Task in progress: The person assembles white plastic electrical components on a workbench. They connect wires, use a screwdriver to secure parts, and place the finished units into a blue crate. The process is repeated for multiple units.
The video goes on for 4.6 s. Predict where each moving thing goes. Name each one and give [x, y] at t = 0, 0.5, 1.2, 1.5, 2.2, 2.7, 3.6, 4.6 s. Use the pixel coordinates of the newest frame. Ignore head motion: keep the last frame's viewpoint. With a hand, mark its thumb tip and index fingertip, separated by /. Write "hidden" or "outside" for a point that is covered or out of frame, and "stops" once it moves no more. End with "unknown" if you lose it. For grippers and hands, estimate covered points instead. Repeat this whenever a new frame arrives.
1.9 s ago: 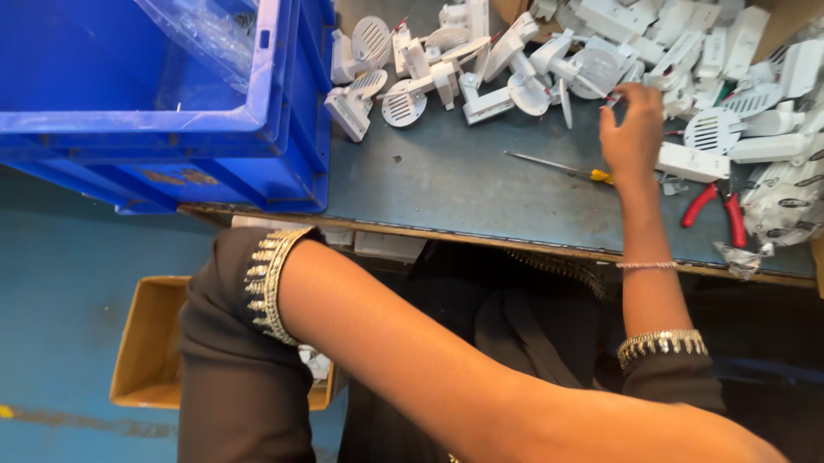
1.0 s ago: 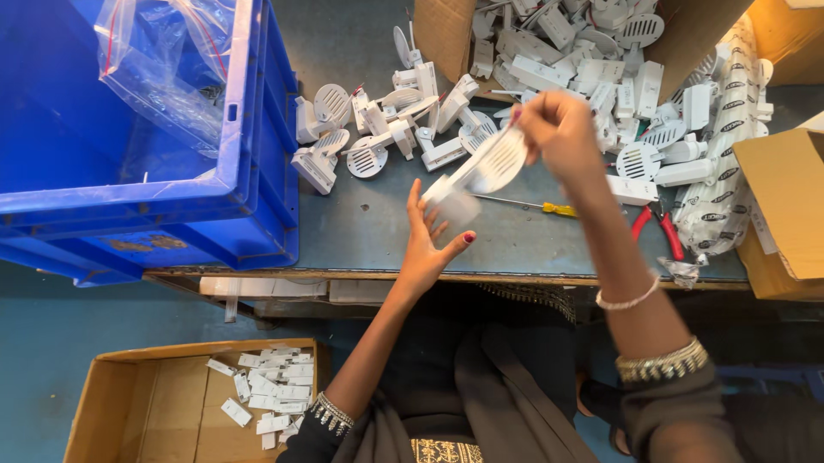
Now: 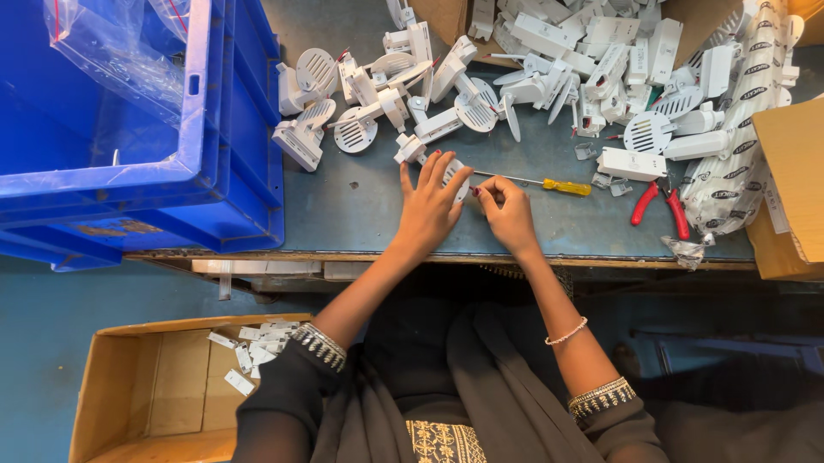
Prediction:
white fixture with round slotted plate: [434, 165] [430, 156] [440, 148] [443, 151] [444, 150] [440, 150] [444, 170] [431, 171]
white rectangular LED driver: [632, 163] [632, 163] [632, 163] [632, 163] [632, 163] [632, 163] [632, 163] [521, 213]
left hand: [461, 207]/[471, 169] [397, 203]/[419, 200] [458, 203]/[463, 183] [470, 198]/[474, 186] [475, 186]/[474, 183] [467, 187]/[468, 187] [461, 210]/[459, 205] [448, 209]/[444, 204]
right hand: [475, 188]/[475, 194] [459, 204]/[464, 209] [471, 198]/[468, 201] [487, 189]/[478, 196] [488, 188]/[482, 184] [473, 196]/[472, 192] [566, 156]/[564, 150] [538, 230]/[542, 194]

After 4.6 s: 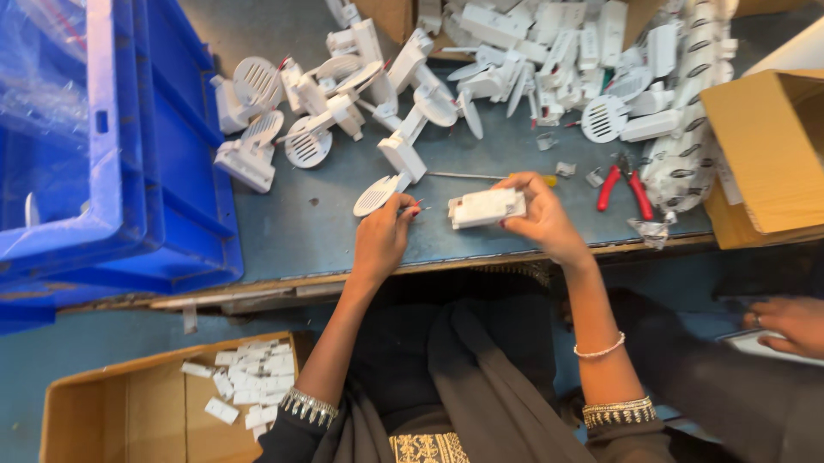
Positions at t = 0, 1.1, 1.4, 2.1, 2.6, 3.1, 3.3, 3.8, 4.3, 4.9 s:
white rectangular LED driver: [487, 207] [460, 218] [457, 227] [450, 231] [450, 231] [443, 228] [443, 227] [444, 228] [445, 227] [458, 231]
yellow-handled screwdriver: [496, 177] [496, 177] [496, 177] [492, 171] [586, 158] [491, 189] [479, 191] [467, 192] [458, 190] [473, 200]
left hand: [414, 210]/[410, 205] [418, 205]/[411, 201] [417, 207]/[410, 203] [417, 218]/[412, 212] [411, 221]/[407, 215] [410, 220]/[404, 213] [411, 218]/[404, 213] [411, 219]/[405, 212] [414, 222]/[410, 215] [421, 231]/[427, 218]
right hand: [504, 222]/[505, 186] [481, 219]/[454, 188] [460, 245]/[453, 209] [515, 192]/[517, 173] [658, 106]/[637, 134] [569, 132]/[542, 191] [541, 137]/[523, 192] [522, 138]/[511, 193] [499, 132]/[499, 188] [514, 141]/[512, 192]

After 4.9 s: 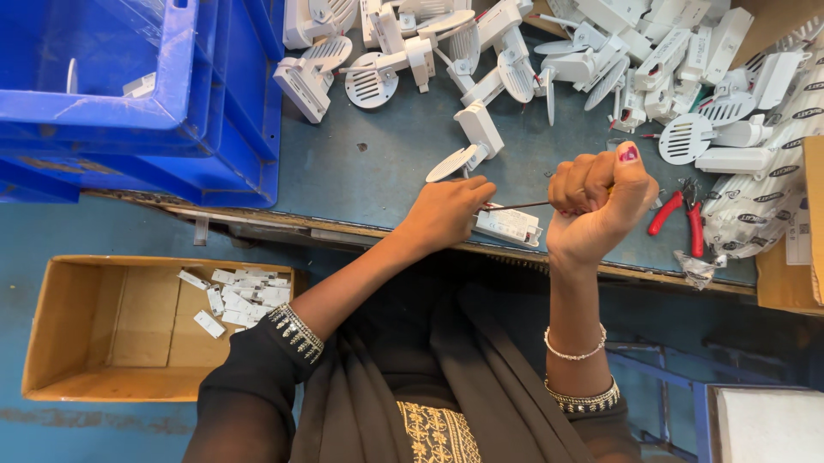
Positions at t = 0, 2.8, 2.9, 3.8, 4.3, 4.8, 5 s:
yellow-handled screwdriver: [556, 202] hidden hidden [555, 185] [559, 189] stops
left hand: [470, 214]/[481, 202] [488, 189]/[491, 171] [492, 189]/[493, 170] [476, 220]/[485, 201] [480, 221]/[488, 207] [478, 220]/[483, 212] [481, 219]/[475, 212]

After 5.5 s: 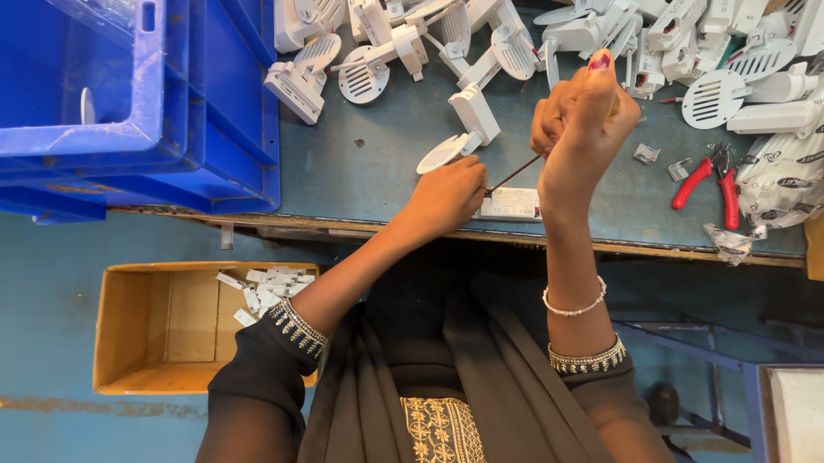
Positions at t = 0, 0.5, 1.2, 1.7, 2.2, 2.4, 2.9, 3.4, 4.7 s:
white rectangular LED driver: [510, 203] [498, 221] [519, 219] [522, 204] stops
yellow-handled screwdriver: [542, 154] [658, 198] [609, 148] stops
small clear plastic terminal cover: [646, 153] [646, 153] [646, 153] [646, 153] [636, 146] [633, 138] [573, 154] [563, 160] [505, 152]
left hand: [481, 188]/[477, 186] [465, 203]/[461, 189] [475, 198]/[484, 182] [481, 200]/[484, 188] [476, 198]/[479, 187] [476, 197]/[479, 186] [477, 197]/[480, 185] [476, 197]/[480, 186] [465, 195]/[468, 188]
right hand: [611, 64]/[578, 130] [794, 211]/[725, 206] [505, 244]/[527, 199] [631, 155]/[662, 157] [646, 135]/[655, 143] [630, 147]/[643, 120] [589, 154]/[584, 149] [565, 158]/[559, 149] [505, 164]/[506, 142]

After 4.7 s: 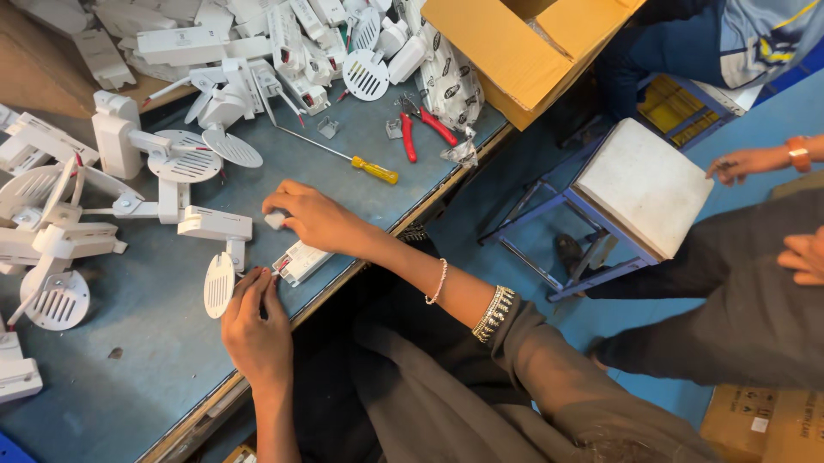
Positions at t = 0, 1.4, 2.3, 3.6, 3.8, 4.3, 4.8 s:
white fixture with round slotted plate: [220, 248] [232, 245] [237, 241] [232, 227] [238, 237] [255, 233] [260, 223]
white rectangular LED driver: [304, 260] [332, 237] [330, 231] [319, 222] [334, 235] [338, 239] [335, 231]
small clear plastic terminal cover: [274, 219] [288, 269] [298, 263] [295, 255] [301, 265] hidden hidden
left hand: [271, 280]/[267, 273] [281, 280]/[276, 270] [285, 273]/[280, 260] [280, 262]/[275, 250] [289, 267]/[277, 251] [314, 267]/[304, 242] [320, 252]/[308, 237]
right hand: [285, 225]/[267, 211] [298, 283]/[275, 259] [300, 257]/[298, 255] [296, 252]/[288, 244] [312, 256]/[296, 253] [329, 261]/[305, 238] [341, 245]/[313, 230]

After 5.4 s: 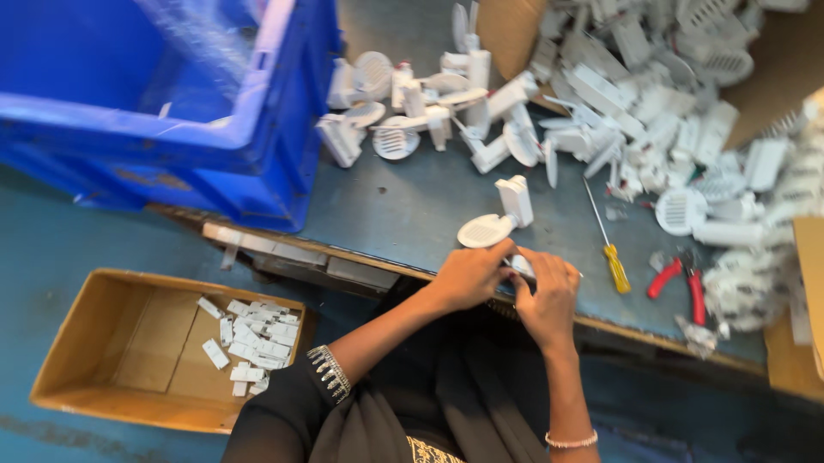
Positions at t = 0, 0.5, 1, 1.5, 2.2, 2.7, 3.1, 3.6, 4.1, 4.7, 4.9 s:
white fixture with round slotted plate: [502, 215] [509, 198] [134, 43] hidden hidden hidden hidden hidden hidden hidden hidden
white rectangular LED driver: [534, 269] [574, 100] outside hidden hidden hidden hidden hidden hidden hidden hidden
white fixture with round slotted plate: [360, 80] [360, 80] [360, 80] [360, 80] [362, 73] [388, 80] [401, 56] [442, 223] [456, 201] [477, 187] [479, 194]
left hand: [511, 273]/[510, 255] [496, 105]/[512, 122] outside [236, 51]/[208, 50] [407, 35]/[412, 19] [411, 58]/[414, 59] [406, 2]/[420, 4] [501, 228]/[499, 222] [509, 214]/[508, 211] [499, 224]/[508, 215] [505, 248]/[513, 231]
right hand: [512, 277]/[518, 250] [596, 262]/[581, 259] [581, 263]/[568, 265] [571, 261]/[562, 265] [559, 254]/[555, 260] [559, 256]/[558, 264] [557, 260]/[555, 268] [537, 254]/[536, 247] [521, 214]/[516, 210] [532, 231]/[526, 230] [525, 243]/[520, 242]

